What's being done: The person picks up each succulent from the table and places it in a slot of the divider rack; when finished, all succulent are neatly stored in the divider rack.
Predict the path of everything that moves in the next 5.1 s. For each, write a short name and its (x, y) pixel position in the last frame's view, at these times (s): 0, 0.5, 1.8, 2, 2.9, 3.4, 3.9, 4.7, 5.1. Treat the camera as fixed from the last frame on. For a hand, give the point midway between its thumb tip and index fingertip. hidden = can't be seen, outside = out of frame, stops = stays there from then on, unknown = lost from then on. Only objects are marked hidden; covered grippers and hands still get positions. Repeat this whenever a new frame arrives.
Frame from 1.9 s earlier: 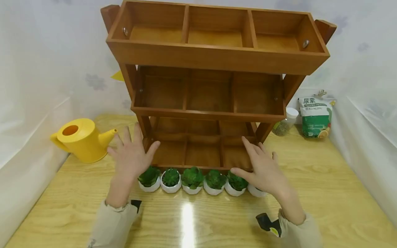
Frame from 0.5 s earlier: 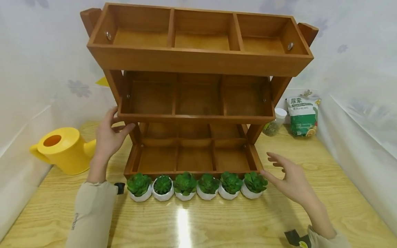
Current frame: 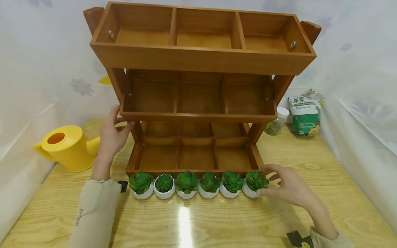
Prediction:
green succulent in white pot: (255, 184) (256, 184) (259, 181) (257, 174) (245, 151) (235, 149) (232, 150) (232, 154) (232, 154)
right hand: (260, 180) (255, 185) (259, 178) (259, 170) (247, 147) (237, 145) (234, 146) (232, 154) (232, 153)

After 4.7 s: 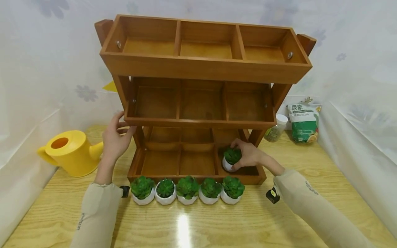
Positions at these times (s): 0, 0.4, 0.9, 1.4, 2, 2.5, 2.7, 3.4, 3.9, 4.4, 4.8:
green succulent in white pot: (233, 190) (233, 190) (233, 190) (233, 190) (233, 190) (233, 190) (233, 190) (233, 190) (233, 192) (235, 191) (236, 180)
right hand: (233, 159) (232, 158) (238, 152) (246, 166) (242, 188) (237, 192) (237, 192) (234, 192) (234, 194) (236, 191) (237, 181)

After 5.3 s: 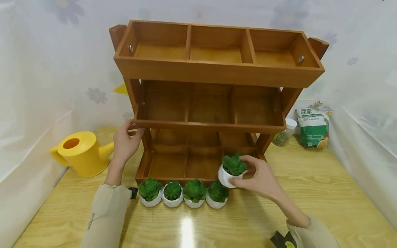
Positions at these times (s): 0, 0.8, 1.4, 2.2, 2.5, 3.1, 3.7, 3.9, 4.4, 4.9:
green succulent in white pot: (232, 170) (207, 159) (206, 159) (201, 162) (203, 164) stops
right hand: (234, 171) (211, 157) (208, 156) (204, 161) (204, 164) (206, 159) (212, 170) (215, 176) (228, 178) (232, 196)

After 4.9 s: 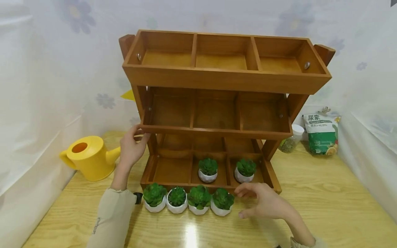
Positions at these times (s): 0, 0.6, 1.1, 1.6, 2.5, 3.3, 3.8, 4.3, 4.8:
green succulent in white pot: (222, 202) (222, 202) (221, 205) (222, 206) (222, 207) (216, 183) (196, 164) (182, 159) (172, 162)
right hand: (237, 202) (228, 205) (224, 205) (221, 206) (222, 207) (220, 182) (201, 162) (185, 156) (173, 160)

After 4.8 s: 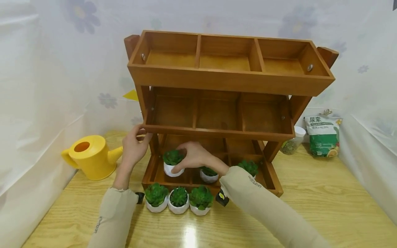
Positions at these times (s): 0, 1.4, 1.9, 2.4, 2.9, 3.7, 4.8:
right hand: (175, 160) (175, 165) (183, 164) (200, 173) (212, 181) (207, 204) (202, 205)

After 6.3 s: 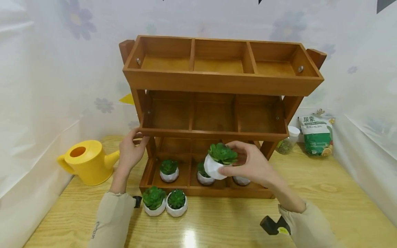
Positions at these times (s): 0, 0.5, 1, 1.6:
green succulent in white pot: (220, 161) (242, 128) (254, 116) (251, 109)
right hand: (222, 161) (245, 127) (260, 113) (254, 105)

